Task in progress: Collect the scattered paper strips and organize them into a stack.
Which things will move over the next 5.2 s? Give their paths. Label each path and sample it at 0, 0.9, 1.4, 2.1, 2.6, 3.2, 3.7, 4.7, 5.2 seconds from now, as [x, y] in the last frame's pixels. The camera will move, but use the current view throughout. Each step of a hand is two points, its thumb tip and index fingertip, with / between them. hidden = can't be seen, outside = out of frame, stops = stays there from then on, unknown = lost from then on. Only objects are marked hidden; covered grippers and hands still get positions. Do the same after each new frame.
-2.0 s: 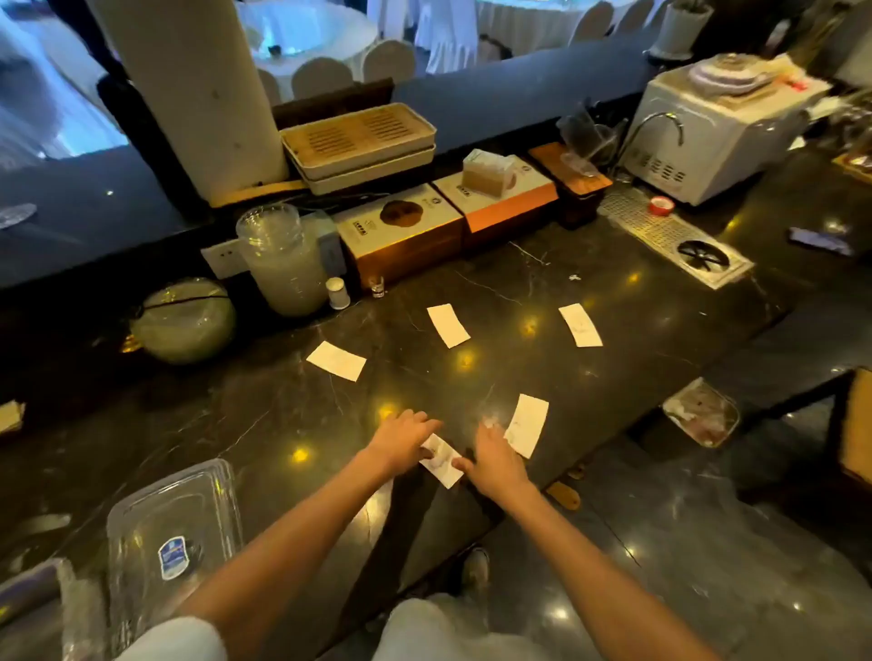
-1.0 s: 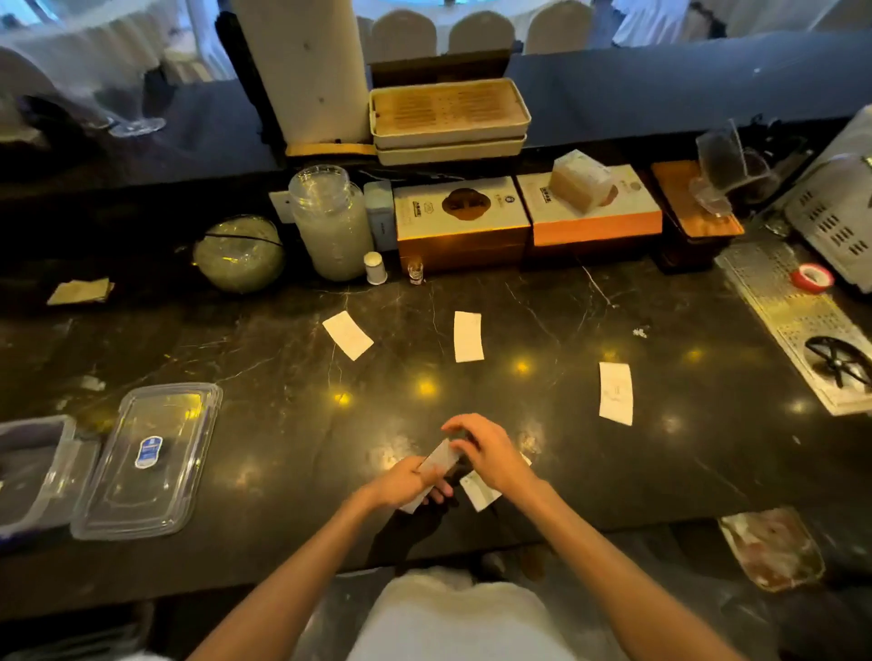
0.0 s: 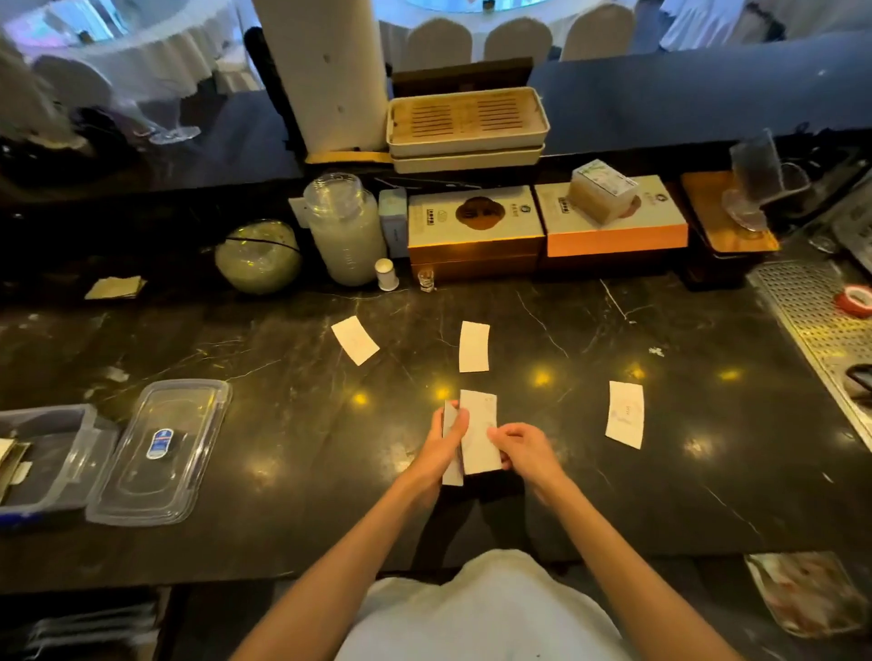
white paper strip: [625, 413] [617, 411] [436, 426] hidden hidden hidden hidden hidden hidden
white paper strip: [356, 339] [356, 339] [356, 339] [356, 339] [355, 340] [315, 375] hidden hidden hidden
white paper strip: [474, 346] [474, 346] [474, 346] [474, 346] [474, 346] [474, 346] [474, 346] [332, 384] hidden
stack of white paper strips: hidden [480, 403] [416, 452] [281, 412] [253, 387] [290, 373] [320, 371] [290, 402] [280, 432]
left hand: [470, 413]/[465, 407] [493, 391]/[479, 374] [409, 394]/[449, 431] [288, 375]/[311, 387] [264, 359]/[272, 368] [290, 349]/[294, 353] [318, 347]/[323, 342] [287, 365]/[292, 372] [273, 399]/[278, 394]
right hand: [490, 432]/[490, 439] [623, 415]/[649, 419] [444, 419]/[444, 411] [321, 358]/[313, 359] [352, 346]/[366, 339] [307, 387]/[314, 381] [398, 359]/[394, 361] [338, 379]/[344, 378] [291, 424]/[296, 422]

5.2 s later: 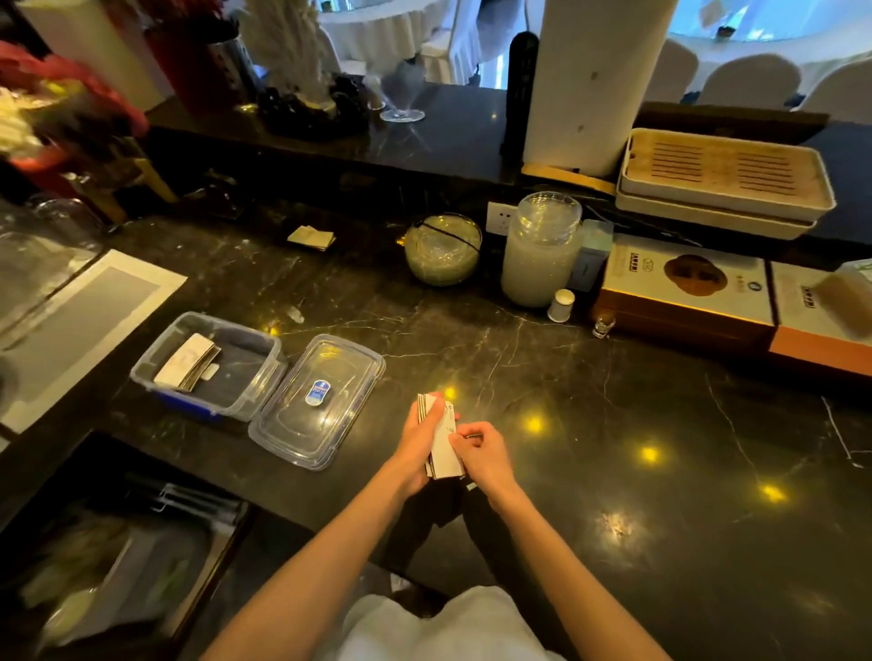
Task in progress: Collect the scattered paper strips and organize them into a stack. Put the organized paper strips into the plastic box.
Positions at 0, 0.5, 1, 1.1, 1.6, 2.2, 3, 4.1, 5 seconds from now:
stack of white paper strips: [440, 436] [452, 412] [214, 334] [189, 320] [170, 283] [203, 219] [288, 254] [305, 243] [299, 243]
left hand: [444, 402]/[446, 397] [452, 385]/[483, 394] [211, 294]/[252, 320] [170, 281]/[196, 301] [171, 261]/[208, 280] [198, 197]/[203, 186] [275, 259]/[286, 245] [290, 244]/[297, 233] [287, 250]/[293, 226]
right hand: [452, 432]/[457, 433] [447, 401]/[478, 362] [224, 321]/[250, 292] [185, 308]/[208, 277] [157, 271]/[186, 244] [217, 240]/[225, 238] [303, 266]/[300, 245] [315, 251]/[320, 238] [306, 262]/[307, 232]

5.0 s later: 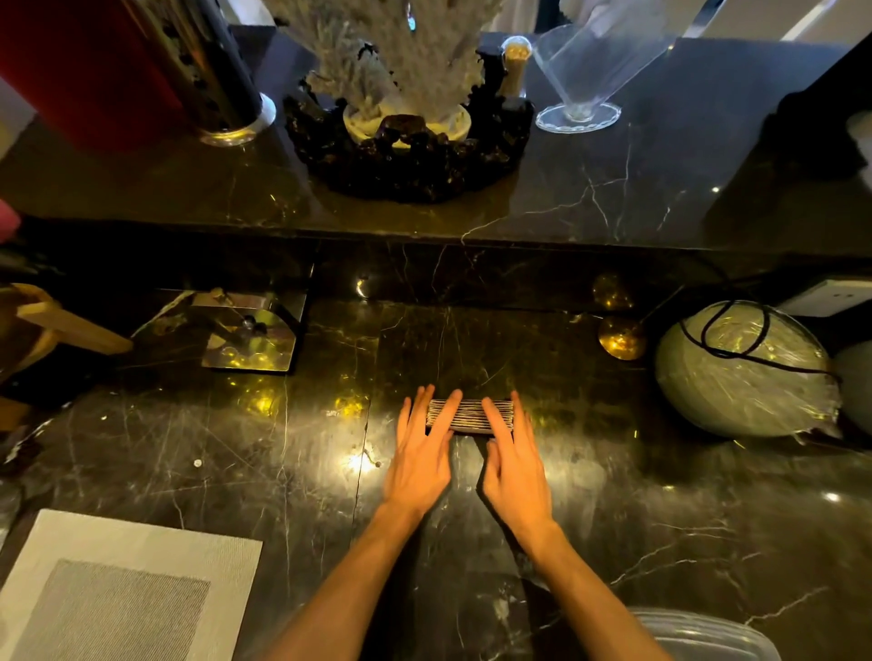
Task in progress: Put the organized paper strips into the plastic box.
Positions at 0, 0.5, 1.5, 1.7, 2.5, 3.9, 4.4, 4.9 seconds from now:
stack of white paper strips: [471, 416] [473, 415] [475, 417] [476, 454] outside outside outside outside
left hand: [444, 429]/[452, 388] [445, 431]/[453, 393] [447, 428]/[455, 398] [440, 470]/[457, 433] outside outside outside outside
right hand: [491, 445]/[487, 396] [488, 442]/[485, 399] [495, 436]/[491, 401] [507, 482]/[493, 441] outside outside outside outside

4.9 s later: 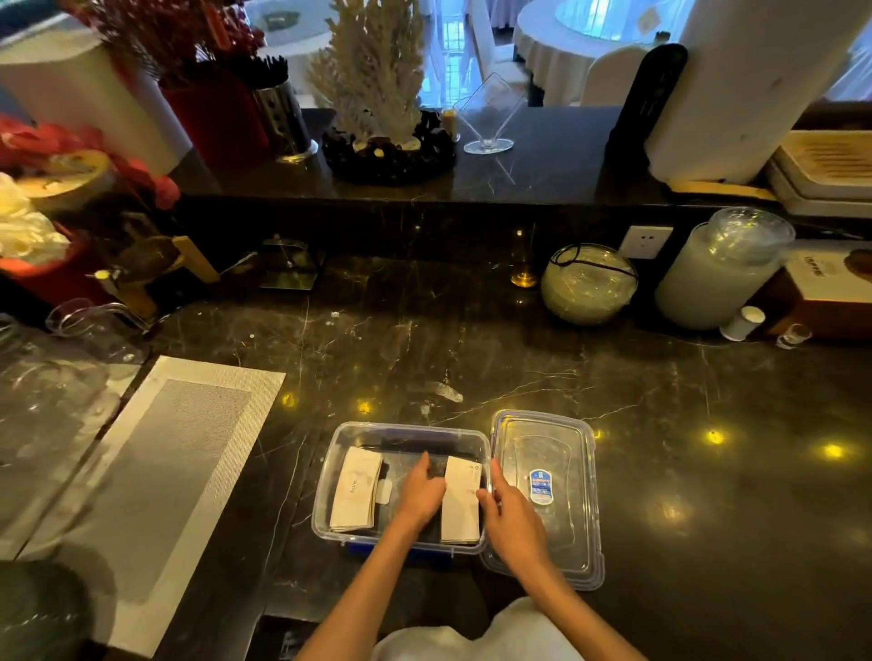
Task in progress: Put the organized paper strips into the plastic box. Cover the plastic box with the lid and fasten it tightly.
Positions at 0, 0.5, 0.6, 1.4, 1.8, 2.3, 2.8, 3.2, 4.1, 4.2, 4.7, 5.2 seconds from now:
clear plastic lid with blue label: [544, 492] [544, 492] [544, 492] [544, 492] [544, 492] [532, 496] [551, 496] [526, 402] [417, 480] [416, 479] [417, 479] [414, 488]
left hand: [445, 480]/[438, 456] [394, 475]/[396, 454] [388, 471]/[396, 454] [438, 493]/[445, 488] [445, 494]/[451, 484] [544, 427]/[539, 411] [561, 422]/[561, 408] [464, 337]/[459, 326] [330, 471]/[323, 461] [330, 471]/[322, 460] [333, 467]/[325, 454] [334, 476]/[330, 447]
right hand: [481, 487]/[498, 450] [480, 488]/[498, 452] [481, 488]/[499, 452] [482, 491]/[491, 460] [493, 492]/[496, 476] [559, 604]/[548, 602] [571, 596]/[558, 589] [578, 473]/[590, 451] [479, 482]/[488, 458] [480, 481]/[488, 456] [476, 483]/[493, 461] [475, 491]/[495, 469]

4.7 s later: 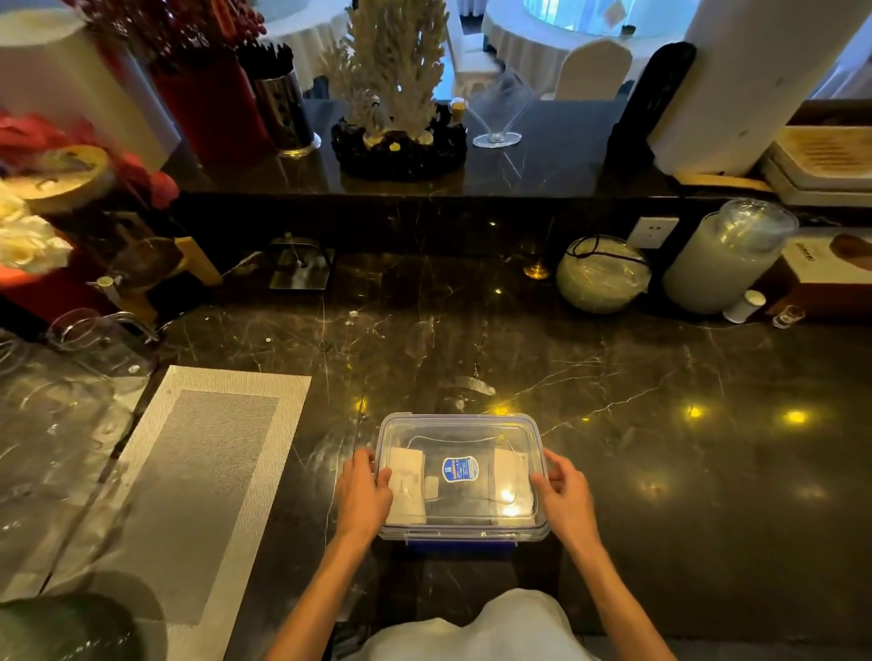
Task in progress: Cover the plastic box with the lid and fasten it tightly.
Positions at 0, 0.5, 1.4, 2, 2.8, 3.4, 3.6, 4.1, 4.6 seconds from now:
clear plastic box with blue latches: [459, 487] [459, 487] [459, 487] [459, 487] [459, 487] [459, 487] [460, 484] [459, 469] [458, 450]
clear plastic lid with blue label: [461, 473] [460, 481] [461, 480] [458, 480] [459, 481] [459, 478] [459, 478] [458, 461] [456, 439]
left hand: [389, 468]/[377, 456] [390, 477]/[381, 448] [455, 443]/[453, 410] [454, 429]/[458, 409] [452, 427]/[456, 409] [378, 442]/[363, 422] [381, 475]/[382, 456] [397, 463]/[384, 433] [445, 495]/[425, 447]
right hand: [534, 472]/[543, 450] [533, 481]/[547, 457] [453, 501]/[478, 443] [455, 502]/[478, 445] [471, 551]/[467, 503] [543, 489]/[554, 460] [550, 478]/[523, 463] [538, 469]/[537, 442] [486, 489]/[501, 440]

